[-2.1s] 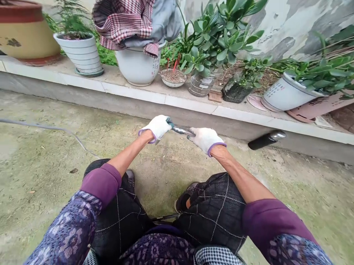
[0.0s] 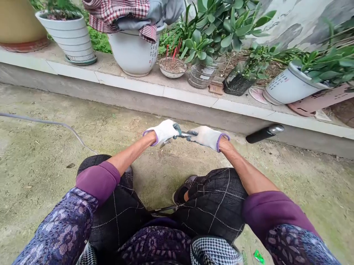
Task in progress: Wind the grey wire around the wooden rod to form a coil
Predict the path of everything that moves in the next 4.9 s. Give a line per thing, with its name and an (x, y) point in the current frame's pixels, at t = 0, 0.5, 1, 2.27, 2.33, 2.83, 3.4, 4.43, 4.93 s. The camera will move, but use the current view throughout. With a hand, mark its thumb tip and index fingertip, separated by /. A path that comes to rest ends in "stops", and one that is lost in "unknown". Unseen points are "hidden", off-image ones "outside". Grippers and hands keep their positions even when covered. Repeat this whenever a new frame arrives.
wooden rod with wire coil: (191, 135) (197, 121) (191, 139) (193, 130) (196, 126) (194, 135) (191, 131) (188, 139) (186, 122)
short wire-wrapped wooden stick: (164, 144) (162, 147) hidden (164, 146) (163, 143) (168, 147) hidden (163, 144) (176, 139)
thin grey wire: (184, 135) (189, 114) (184, 138) (187, 128) (188, 124) (185, 130) (184, 130) (180, 138) (179, 117)
left hand: (178, 135)/(178, 136) (182, 129)/(183, 131) (181, 136)/(180, 138) (183, 133)/(182, 135) (184, 131)/(184, 133) (179, 131)/(179, 131) (179, 131)/(178, 131) (174, 136)/(174, 138) (178, 121)/(178, 122)
right hand: (188, 140)/(189, 141) (192, 124)/(192, 125) (188, 136)/(188, 136) (191, 135)/(191, 135) (191, 133)/(191, 133) (192, 140)/(189, 141) (189, 136)/(192, 138) (190, 144)/(191, 145) (183, 126)/(185, 127)

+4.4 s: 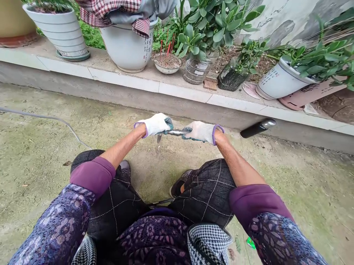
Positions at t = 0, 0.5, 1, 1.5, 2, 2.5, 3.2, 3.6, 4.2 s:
wooden rod with wire coil: (183, 133) (180, 116) (182, 113) (189, 108) (178, 127) (179, 124) (181, 120) (181, 113) (189, 114)
short wire-wrapped wooden stick: (159, 138) (171, 133) (164, 138) (155, 144) hidden hidden (149, 153) (154, 150) (149, 154)
thin grey wire: (175, 132) (174, 112) (174, 104) (181, 98) (170, 123) (172, 129) (175, 115) (175, 110) (183, 108)
left hand: (169, 130)/(169, 132) (173, 115)/(172, 116) (164, 125)/(163, 126) (169, 110)/(174, 110) (166, 126)/(167, 128) (168, 130)/(167, 134) (176, 120)/(175, 123) (177, 115)/(175, 117) (178, 119)/(177, 122)
right hand: (184, 137)/(186, 139) (178, 121)/(180, 122) (175, 114)/(177, 116) (182, 108)/(182, 110) (177, 133)/(173, 134) unknown

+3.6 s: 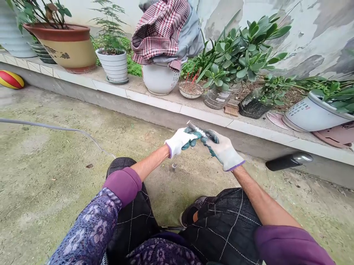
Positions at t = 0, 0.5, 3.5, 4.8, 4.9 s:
wooden rod with wire coil: (204, 135) (211, 136) (194, 165) (204, 142) (203, 142)
thin grey wire: (198, 131) (206, 130) (187, 164) (197, 136) (197, 136)
right hand: (202, 139)/(201, 133) (205, 139)/(205, 130) (195, 170)/(195, 171) (199, 145)/(201, 147) (199, 145)/(202, 147)

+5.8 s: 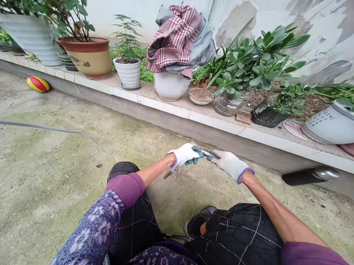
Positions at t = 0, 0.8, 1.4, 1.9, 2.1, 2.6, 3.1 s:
wooden rod with wire coil: (212, 155) (220, 162) (228, 143) (222, 149) (220, 151) (217, 160) hidden
short wire-wrapped wooden stick: (170, 172) (185, 170) (197, 168) (180, 162) (193, 168) stops
thin grey wire: (205, 153) (214, 160) (222, 134) (208, 160) (212, 148) (209, 156) (209, 160)
left hand: (202, 157)/(202, 159) (210, 161)/(209, 161) (210, 153)/(211, 154) (203, 157)/(204, 158) (208, 155)/(208, 154) (203, 158)/(205, 157) (203, 160)/(206, 159)
right hand: (210, 156)/(210, 157) (216, 166)/(217, 167) (221, 144)/(219, 145) unknown

